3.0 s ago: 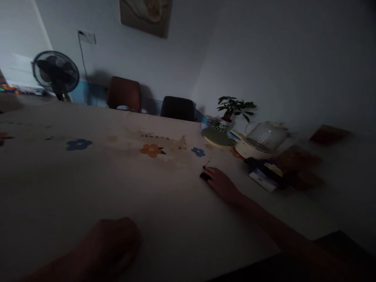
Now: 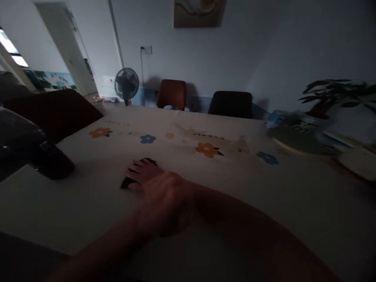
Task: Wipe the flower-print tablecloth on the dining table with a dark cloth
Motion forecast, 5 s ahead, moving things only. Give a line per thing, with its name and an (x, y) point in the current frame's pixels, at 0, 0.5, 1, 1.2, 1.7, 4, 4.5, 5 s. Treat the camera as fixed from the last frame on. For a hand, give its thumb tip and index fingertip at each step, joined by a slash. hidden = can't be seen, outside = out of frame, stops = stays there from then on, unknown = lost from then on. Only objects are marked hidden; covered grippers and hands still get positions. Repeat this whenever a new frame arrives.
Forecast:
dark wiping cloth: (137, 174) (109, 156) (142, 204) (181, 239) (323, 261) hidden (191, 172) (119, 146)
left hand: (180, 190)/(187, 196) (165, 171)/(171, 176) (111, 138)/(122, 144) (125, 141)/(131, 146) (125, 139)/(131, 143) unknown
right hand: (129, 188)/(124, 176) (94, 166)/(99, 160) (131, 229)/(125, 214) (176, 278)/(160, 251) (323, 280)/(302, 255) unknown

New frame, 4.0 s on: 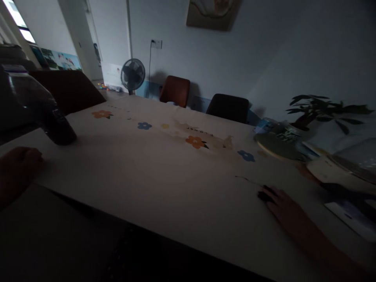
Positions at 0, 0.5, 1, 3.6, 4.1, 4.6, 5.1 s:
dark wiping cloth: hidden (178, 156) (118, 128) (156, 123) (162, 164) (181, 188) (145, 125)

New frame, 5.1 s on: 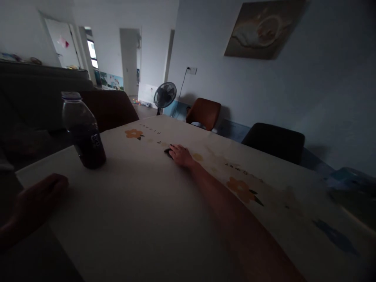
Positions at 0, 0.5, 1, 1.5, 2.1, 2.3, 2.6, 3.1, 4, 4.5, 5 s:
dark wiping cloth: (173, 152) (159, 143) (163, 213) outside (135, 155) (141, 143) (121, 160) (147, 278) outside outside outside
right hand: (170, 151)/(167, 147) (154, 142)/(153, 139) (160, 231)/(148, 213) outside (129, 154)/(128, 154) (135, 143)/(136, 141) (113, 164)/(112, 158) outside unknown

